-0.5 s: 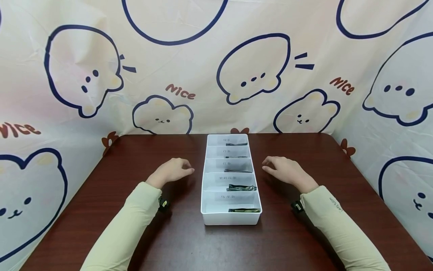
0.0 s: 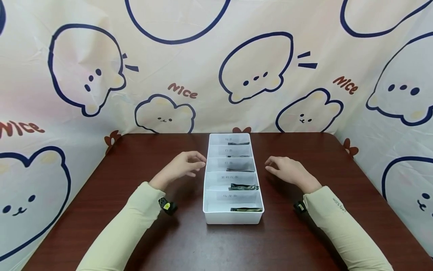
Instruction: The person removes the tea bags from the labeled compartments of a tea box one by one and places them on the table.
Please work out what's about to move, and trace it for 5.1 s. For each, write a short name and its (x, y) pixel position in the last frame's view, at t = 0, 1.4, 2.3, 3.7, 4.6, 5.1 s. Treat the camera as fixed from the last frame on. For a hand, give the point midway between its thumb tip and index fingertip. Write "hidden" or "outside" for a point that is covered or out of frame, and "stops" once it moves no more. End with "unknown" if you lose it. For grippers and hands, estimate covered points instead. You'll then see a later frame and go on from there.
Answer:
light green tea bag: (246, 209) (246, 209) (245, 210) (270, 126) (262, 152) (261, 154)
left hand: (200, 164) (205, 171) stops
right hand: (262, 167) (257, 193) (255, 213) (273, 116) (263, 145) (261, 148)

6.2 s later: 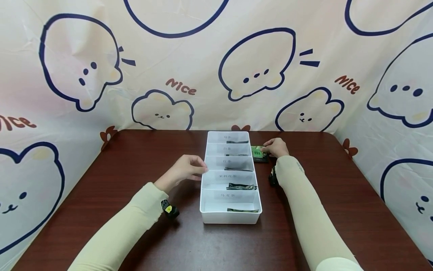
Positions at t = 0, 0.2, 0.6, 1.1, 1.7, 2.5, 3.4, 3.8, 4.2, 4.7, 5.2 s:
light green tea bag: (242, 210) (242, 210) (242, 210) (242, 210) (242, 210) (242, 210) (242, 210) (243, 206) (249, 180) (271, 130) (277, 128)
right hand: (259, 148) (258, 148) (259, 144) (260, 139) (251, 183) (248, 211) (250, 212) (249, 201) (257, 169) (278, 120) (281, 118)

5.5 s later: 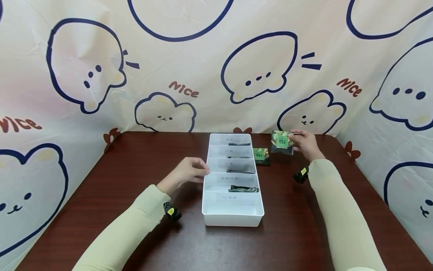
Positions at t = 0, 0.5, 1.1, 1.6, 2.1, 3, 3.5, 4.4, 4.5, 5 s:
light green tea bag: (282, 142) (282, 154) (282, 156) stops
right hand: (285, 133) (283, 146) (281, 148) (280, 149) (280, 149) (280, 150) (281, 143) (270, 139) (264, 146) (250, 180)

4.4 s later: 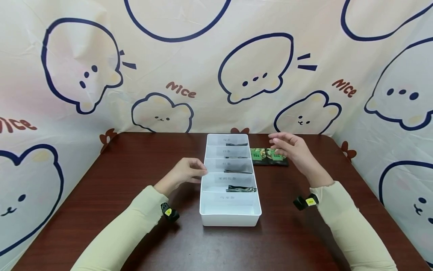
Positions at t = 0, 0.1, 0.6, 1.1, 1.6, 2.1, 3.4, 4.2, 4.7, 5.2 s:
dark teal tea bag: (241, 188) (241, 188) (241, 188) (241, 188) (240, 189) (240, 188) (277, 139) (296, 138) (301, 151) (299, 155)
right hand: (267, 139) (261, 146) (247, 180) (247, 191) (247, 193) (250, 192) (282, 124) (300, 127) (303, 141) (301, 147)

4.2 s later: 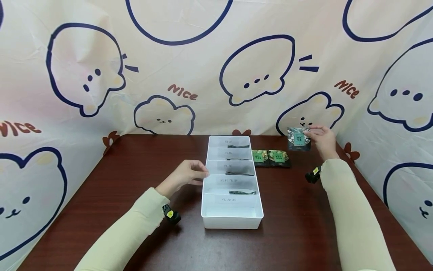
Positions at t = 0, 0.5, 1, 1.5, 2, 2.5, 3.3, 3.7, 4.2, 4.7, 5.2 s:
dark teal tea bag: (298, 139) (303, 153) (301, 157) (300, 159) stops
right hand: (302, 129) (305, 143) (304, 149) (300, 152) (299, 153) (298, 155) (300, 152) (294, 139) (265, 150) (250, 178) (247, 192)

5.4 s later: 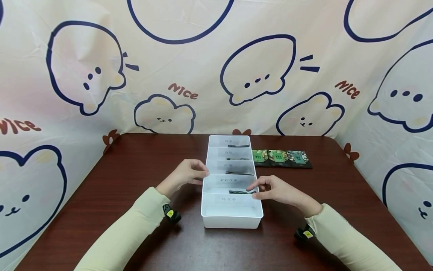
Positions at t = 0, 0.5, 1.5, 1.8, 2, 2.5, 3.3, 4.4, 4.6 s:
dark teal tea bag: (242, 192) (244, 192) (247, 177) (261, 161) (274, 149) (297, 135) (309, 143) (267, 170) (267, 174)
right hand: (246, 194) (246, 196) (254, 171) (266, 149) (278, 136) (300, 126) (310, 137) (267, 162) (265, 166)

